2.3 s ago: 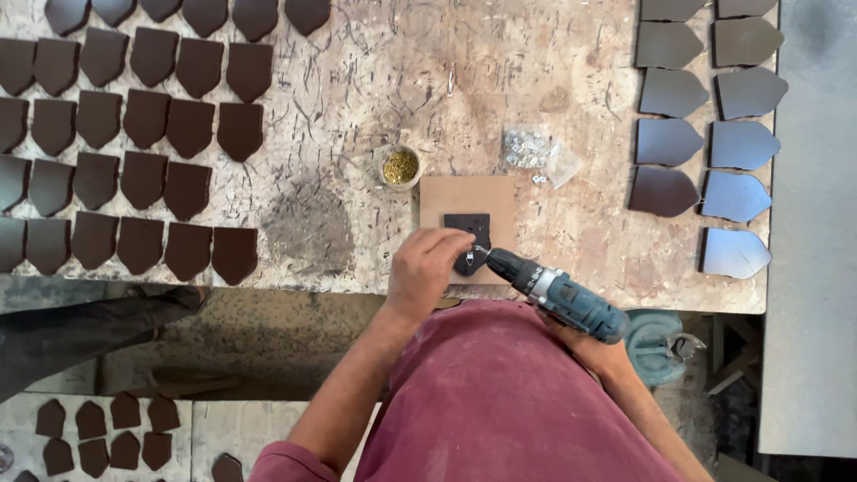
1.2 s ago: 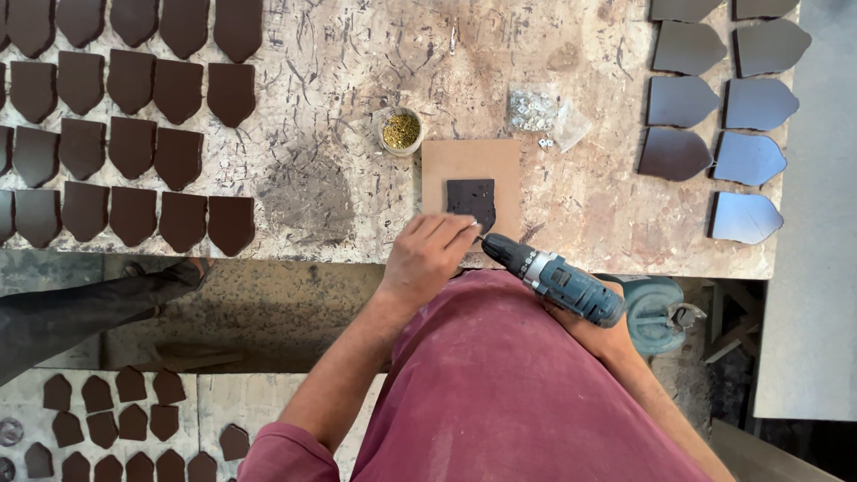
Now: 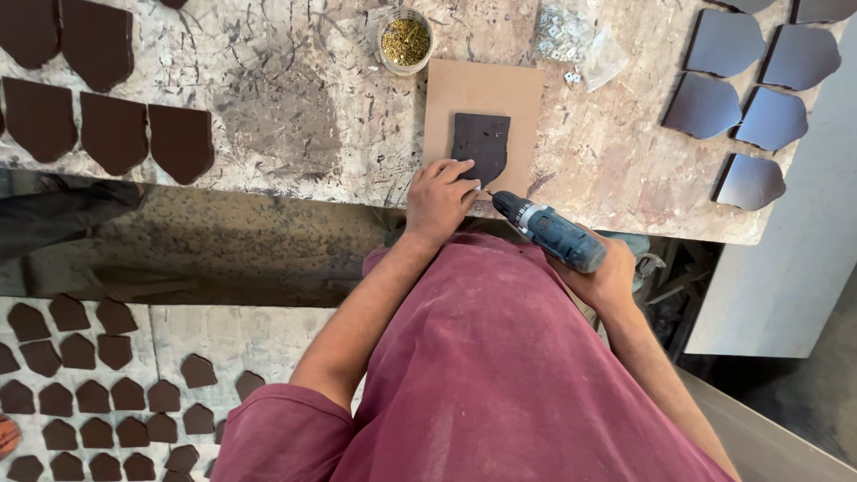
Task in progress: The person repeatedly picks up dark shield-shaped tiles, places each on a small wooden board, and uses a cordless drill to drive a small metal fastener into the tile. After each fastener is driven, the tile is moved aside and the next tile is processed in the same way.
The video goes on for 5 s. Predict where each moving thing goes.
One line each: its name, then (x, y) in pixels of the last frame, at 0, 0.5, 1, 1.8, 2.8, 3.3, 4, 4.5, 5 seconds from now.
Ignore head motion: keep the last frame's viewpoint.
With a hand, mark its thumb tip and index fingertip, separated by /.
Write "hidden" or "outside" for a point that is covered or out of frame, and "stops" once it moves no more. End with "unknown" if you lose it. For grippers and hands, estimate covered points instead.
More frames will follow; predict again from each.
teal cordless drill: (556, 236) (546, 227) (529, 223) (573, 220) (554, 179) stops
dark shield-shaped tile: (481, 146) (481, 149) (484, 151) (492, 148) (660, 179) (723, 184) (737, 175) stops
left hand: (477, 196)/(476, 184) (477, 197)/(475, 187) (480, 201)/(479, 173) (483, 198)/(489, 162) (603, 186)/(586, 147) (577, 173)/(560, 144) (551, 160)/(533, 134) (430, 98)/(420, 88) outside
right hand: (547, 255)/(558, 230) (539, 245)/(549, 223) (547, 233)/(552, 227) (594, 233)/(580, 206) (660, 197)/(659, 188) (727, 184)/(758, 186) (735, 138)/(781, 126) (611, 98)/(623, 84) (632, 111)/(639, 111)

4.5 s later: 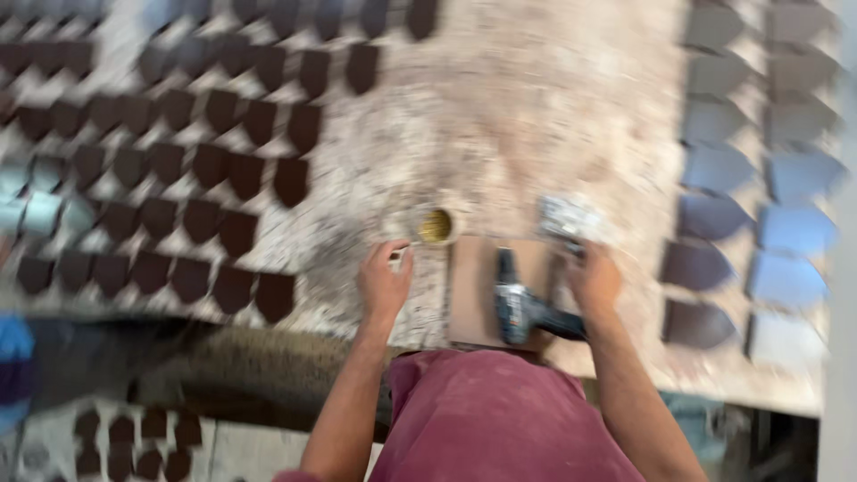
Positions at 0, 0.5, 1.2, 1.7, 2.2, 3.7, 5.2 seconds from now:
teal cordless drill: (520, 308) (520, 308) (552, 289) (554, 277) (554, 277) (557, 387) (547, 380)
dark shield-shaped tile: (291, 179) (299, 176) (465, 301) (480, 283) (484, 285) (484, 285) (492, 290)
small brass screw: hidden hidden hidden hidden hidden (478, 310) (492, 325)
left hand: (410, 250)/(405, 244) (329, 179)/(280, 164) (447, 283)/(446, 270) (464, 275)/(455, 259) (422, 220)/(420, 215) (470, 302)/(471, 301) (483, 328)/(482, 318)
right hand: (569, 255)/(579, 245) (581, 266)/(590, 266) (592, 298)/(597, 298) (483, 311)/(487, 306) (585, 310)/(597, 282) (526, 390)/(534, 379) (539, 396)/(550, 373)

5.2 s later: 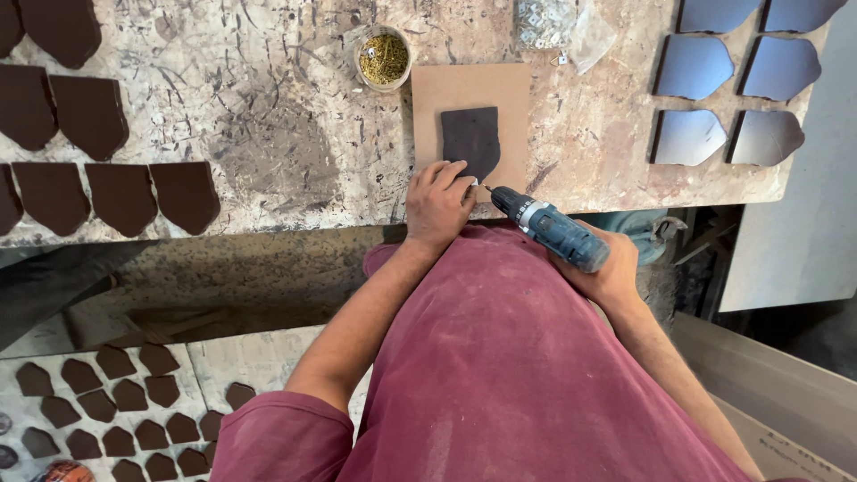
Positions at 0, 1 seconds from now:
teal cordless drill: (556, 233) (521, 220)
right hand: (549, 251)/(557, 225) (540, 231)/(552, 225)

